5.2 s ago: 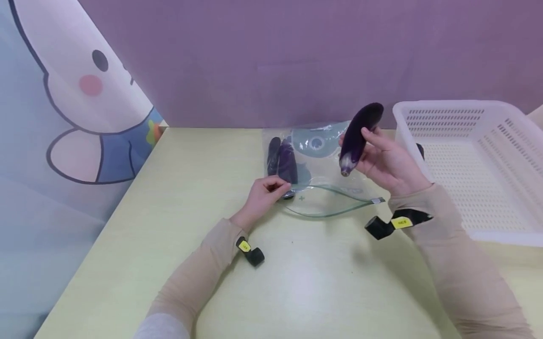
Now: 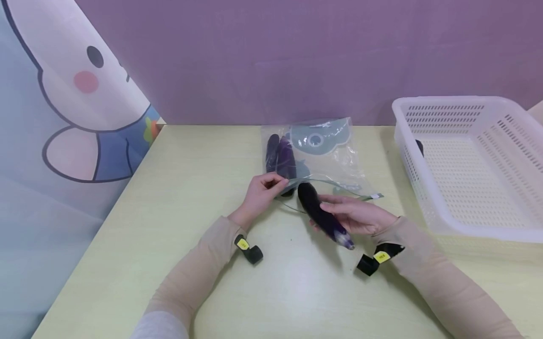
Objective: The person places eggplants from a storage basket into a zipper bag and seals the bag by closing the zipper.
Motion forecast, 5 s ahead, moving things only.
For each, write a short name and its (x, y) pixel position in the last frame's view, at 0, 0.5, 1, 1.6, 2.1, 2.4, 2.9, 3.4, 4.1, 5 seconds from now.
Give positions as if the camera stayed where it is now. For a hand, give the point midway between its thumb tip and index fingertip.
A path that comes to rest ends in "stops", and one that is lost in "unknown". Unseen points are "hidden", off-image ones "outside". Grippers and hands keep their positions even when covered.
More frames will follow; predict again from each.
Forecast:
dark purple eggplant: (322, 216) (321, 206) (317, 200) (307, 194) (306, 192) (306, 192) (305, 186) (304, 181) (303, 171) (300, 167)
right hand: (315, 202) (317, 194) (314, 186) (304, 185) (301, 183) (302, 184) (303, 182) (302, 176) (301, 164) (298, 159)

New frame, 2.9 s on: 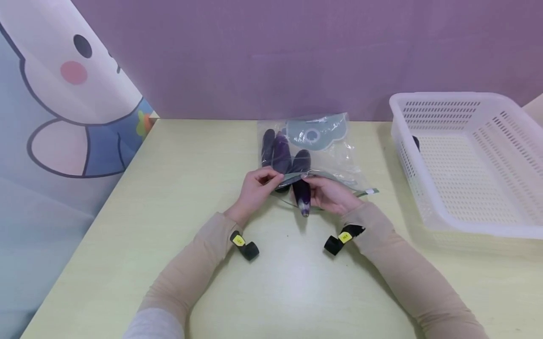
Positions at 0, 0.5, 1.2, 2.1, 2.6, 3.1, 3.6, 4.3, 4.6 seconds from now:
dark purple eggplant: (301, 183) (300, 177) (300, 168) (296, 163) (295, 163) (302, 156) (300, 153) (292, 153) (291, 151)
right hand: (299, 179) (298, 172) (297, 160) (294, 155) (293, 159) (299, 149) stops

